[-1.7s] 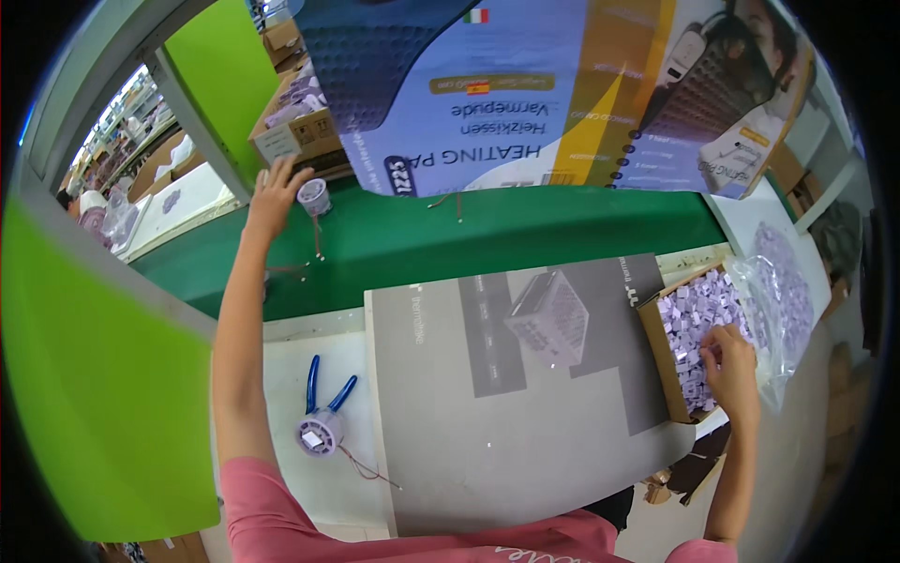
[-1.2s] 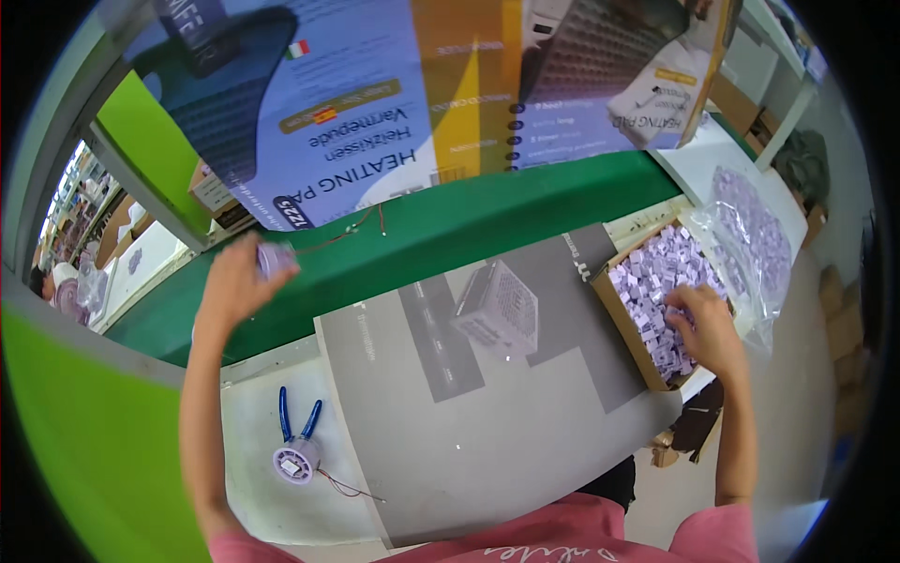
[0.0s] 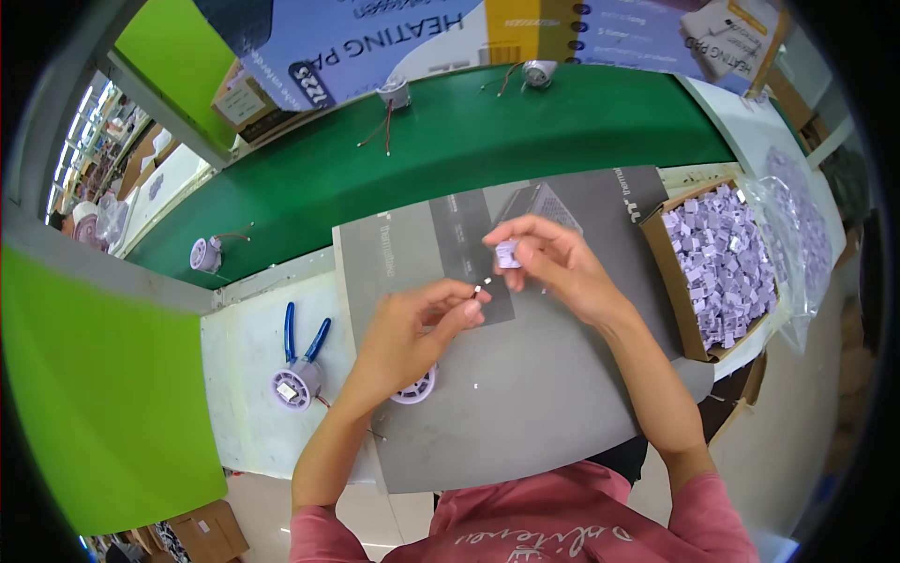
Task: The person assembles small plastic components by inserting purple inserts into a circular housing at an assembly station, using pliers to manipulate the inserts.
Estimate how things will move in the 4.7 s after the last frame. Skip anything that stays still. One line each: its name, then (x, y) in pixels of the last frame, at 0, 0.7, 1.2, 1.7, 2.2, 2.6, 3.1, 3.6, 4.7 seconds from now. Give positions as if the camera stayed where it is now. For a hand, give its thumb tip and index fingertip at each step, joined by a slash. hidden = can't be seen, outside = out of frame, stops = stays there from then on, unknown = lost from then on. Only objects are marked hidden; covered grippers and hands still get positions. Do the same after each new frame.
purple round housing with wires: (413, 380) (413, 380) (413, 380) (413, 380) (417, 379) (424, 371) (422, 361) (417, 357) (415, 343)
small purple plastic insert: (508, 253) (465, 284) (465, 307) (467, 317) (467, 335) (451, 351) (449, 338) (448, 334) (458, 331)
left hand: (474, 306)/(483, 298) (482, 312)/(483, 307) (483, 320)/(479, 316) (473, 343)/(457, 291) (428, 414)/(430, 348) (463, 416)/(444, 348) (462, 413)/(450, 337) (455, 420)/(451, 330) (457, 374)/(453, 306)
right hand: (515, 254)/(493, 240) (498, 288)/(479, 263) (500, 317)/(480, 293) (502, 327)/(481, 296) (503, 349)/(481, 324) (490, 362)/(466, 334) (486, 344)/(469, 324) (478, 346)/(465, 323) (482, 362)/(473, 339)

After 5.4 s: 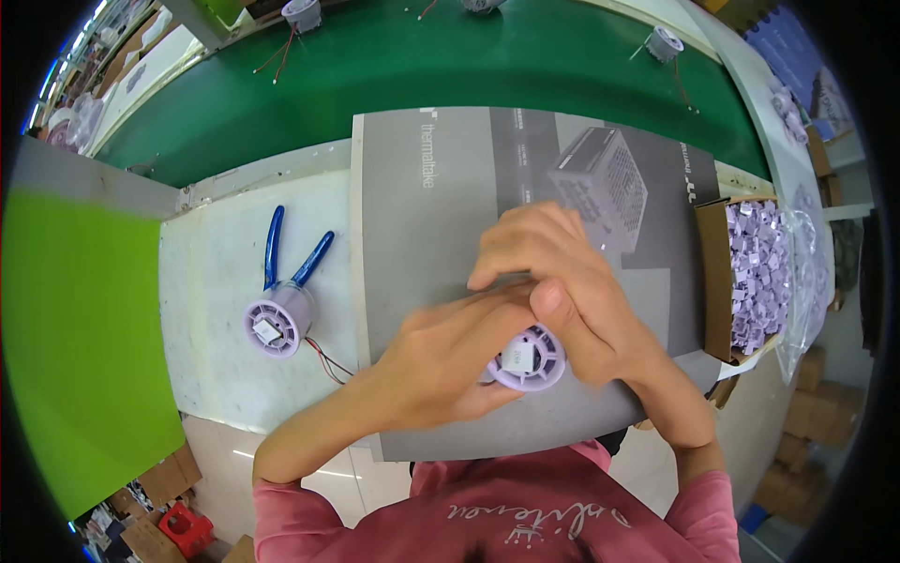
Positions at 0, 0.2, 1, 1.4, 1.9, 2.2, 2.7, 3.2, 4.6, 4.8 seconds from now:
purple round housing with wires: (526, 358) (520, 350) (361, 177) (276, 109) (170, 152) stops
purple round housing with wires: (301, 14) (301, 14) (301, 14) (301, 14) (252, 28) outside (473, 343) hidden (408, 303) (408, 303)
purple round housing with wires: (481, 4) (481, 4) (481, 4) (481, 4) (481, 4) (481, 4) (481, 4) (481, 4) (413, 206) (430, 207)
small purple plastic insert: hidden hidden (497, 99) (259, 10) (231, 39) stops
small purple plastic insert: hidden hidden hidden hidden hidden hidden hidden hidden (648, 279) (621, 236)
left hand: (522, 372)/(541, 311) (516, 372)/(538, 310) (374, 229)/(377, 134) (291, 119)/(274, 91) (237, 67)/(261, 23) (219, 32)/(197, 8) (441, 326)/(381, 289) (458, 281)/(473, 261) (399, 251)/(415, 166) (424, 220)/(425, 167)
right hand: (527, 290)/(491, 276) (528, 320)/(471, 274) (631, 304)/(641, 265) (747, 279)/(753, 259) (738, 280)/(742, 263) (737, 276)/(741, 271) (739, 283)/(738, 268) (760, 284)/(763, 265) (637, 299)/(650, 240) (611, 263)/(608, 210)

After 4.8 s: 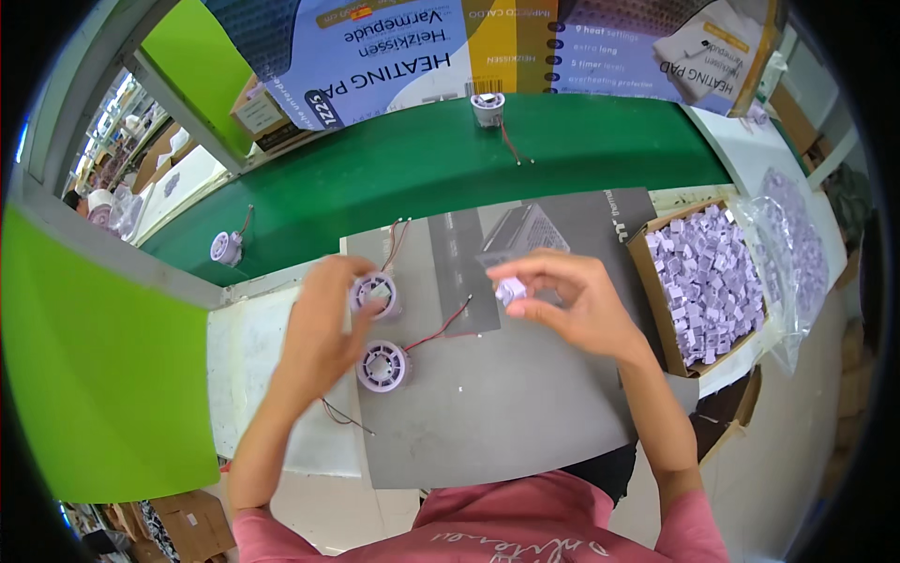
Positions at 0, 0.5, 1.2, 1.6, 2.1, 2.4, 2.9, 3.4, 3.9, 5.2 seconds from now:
purple round housing with wires: (382, 366) (382, 366) (382, 366) (382, 366) (382, 366) (382, 366) (382, 366) (398, 370) (416, 375) (435, 345)
small purple plastic insert: (510, 291) (496, 275) (487, 295) (486, 302) (479, 311) (482, 311) (474, 327) (456, 349) (457, 349) (478, 314)
left hand: (378, 305)/(370, 270) (460, 332)/(458, 325) (463, 318)/(467, 329) (465, 315)/(466, 318) (464, 307)/(452, 275) (475, 309)/(457, 274) (474, 344)/(462, 302) (432, 377)/(440, 337) (434, 390)/(438, 342) (463, 377)/(449, 313)
right hand: (508, 313)/(493, 275) (498, 293)/(487, 260) (495, 307)/(482, 281) (492, 314)/(477, 288) (483, 325)/(473, 296) (484, 322)/(474, 297) (486, 338)/(469, 315) (470, 357)/(440, 323) (469, 361)/(441, 324) (486, 326)/(478, 303)

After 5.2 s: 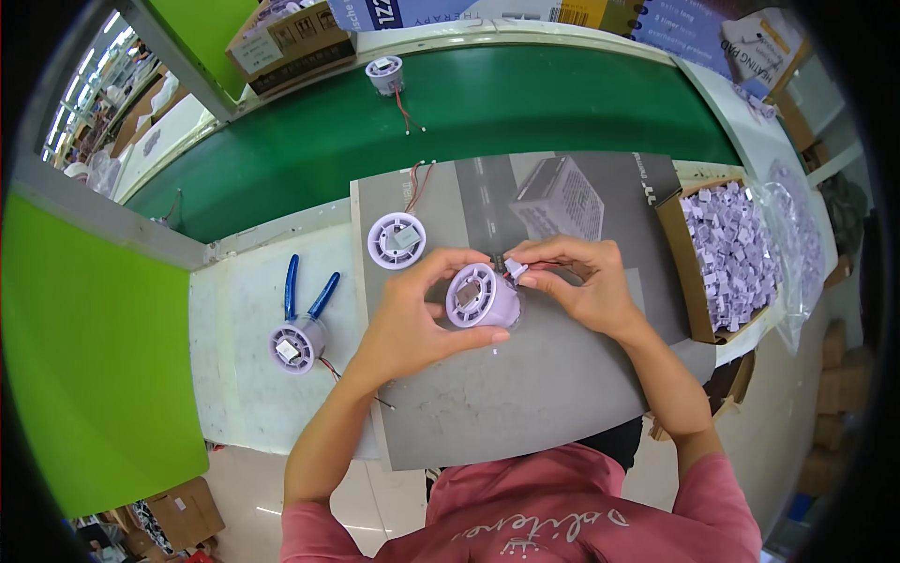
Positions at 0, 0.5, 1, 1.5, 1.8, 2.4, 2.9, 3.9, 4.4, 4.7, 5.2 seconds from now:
purple round housing with wires: (481, 298) (480, 297) (475, 291) (479, 288) (485, 296) (472, 305) (497, 313) (247, 190) (195, 216) stops
purple round housing with wires: (385, 75) (385, 75) (385, 75) (385, 75) (385, 75) (385, 75) (385, 75) (385, 75) (385, 75) (260, 85) (324, 174)
small purple plastic insert: (515, 267) (515, 270) (513, 284) (509, 279) (517, 283) hidden hidden (268, 173) (207, 206) stops
left hand: (502, 337)/(483, 266) (499, 348)/(487, 266) (497, 351)/(492, 269) (500, 347)/(491, 269) (498, 342)/(495, 269) (500, 357)/(494, 284) (518, 356)/(519, 286) (275, 223)/(265, 170) (257, 131)/(267, 90) (275, 128)/(270, 91) (382, 209)/(334, 150)
right hand: (522, 281)/(515, 255) (523, 291)/(519, 266) (528, 309)/(518, 293) (531, 297)/(516, 287) (534, 304)/(520, 282) (475, 226)/(446, 242) (504, 223)/(470, 238) (685, 291)/(682, 254) (724, 270)/(724, 252) (723, 282)/(720, 258) (717, 270)/(726, 237)

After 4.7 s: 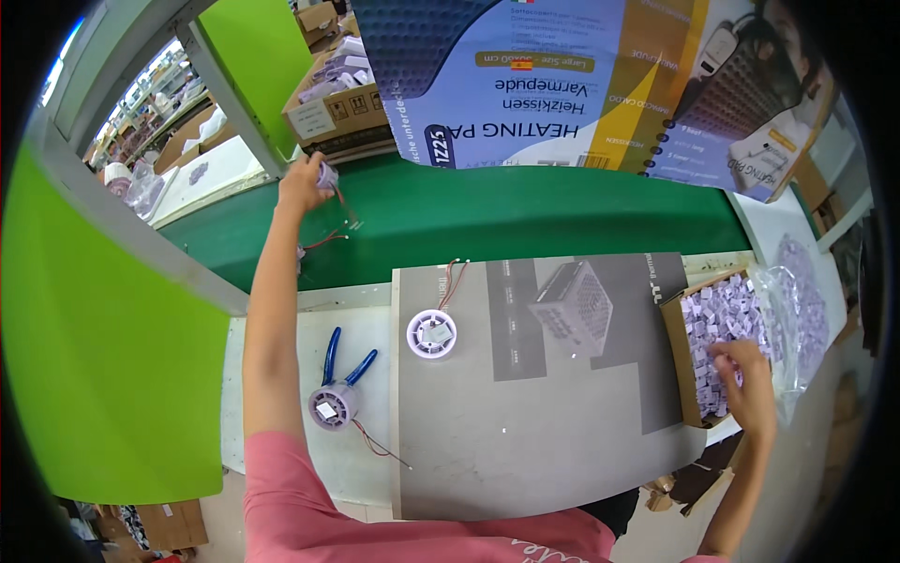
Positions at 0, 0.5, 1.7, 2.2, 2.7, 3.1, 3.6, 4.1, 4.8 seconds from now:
purple round housing with wires: (323, 176) (398, 315) (479, 423) stops
small purple plastic insert: hidden hidden (563, 325) (572, 324) (556, 342) (555, 349) (553, 357) (546, 361) (538, 368)
left hand: (323, 194)/(321, 158) (427, 314)/(391, 261) (540, 358)/(546, 374) (533, 345)/(547, 353) (539, 364)/(544, 380) (540, 361)/(545, 376) (539, 365)/(543, 386) (539, 368)/(529, 358) (520, 400)/(508, 388)
right hand: (718, 371)/(717, 349) (712, 362)/(723, 332) (550, 330)/(569, 325) (582, 331)/(566, 303) (566, 353)/(552, 318) (560, 361)/(554, 331) (557, 368)/(549, 339) (552, 371)/(543, 348) (548, 382)/(536, 361)

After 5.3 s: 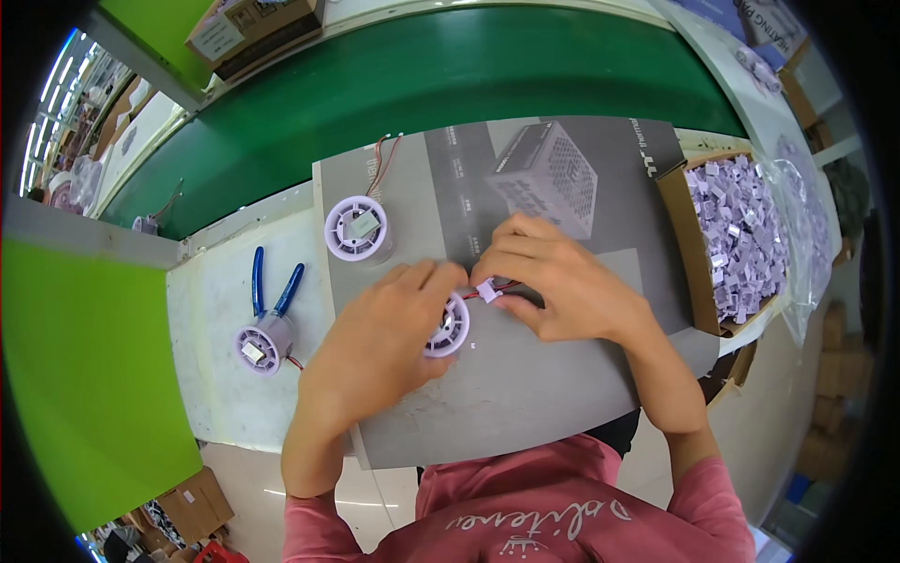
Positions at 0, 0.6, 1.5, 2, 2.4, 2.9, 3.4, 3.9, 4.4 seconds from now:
purple round housing with wires: (440, 325) (459, 292) (469, 274) (479, 275) (497, 267) (538, 316) (531, 306) (250, 91) (257, 130)
small purple plastic insert: (488, 290) (514, 269) (524, 262) (529, 265) (544, 257) (435, 167) (340, 104) (279, 69) hidden
left hand: (444, 354)/(458, 290) (473, 354)/(471, 249) (482, 340)/(484, 226) (493, 329)/(494, 226) (499, 307)/(509, 221) (521, 340)/(533, 280) (526, 332)/(547, 257) (279, 111)/(245, 76) (331, 152)/(283, 149)
right hand: (504, 302)/(485, 282) (524, 284)/(514, 252) (530, 278)/(521, 249) (540, 275)/(529, 253) (611, 243)/(609, 176) (532, 349)/(477, 260) (560, 306)/(525, 196) (712, 261)/(717, 233) (721, 253)/(727, 229)

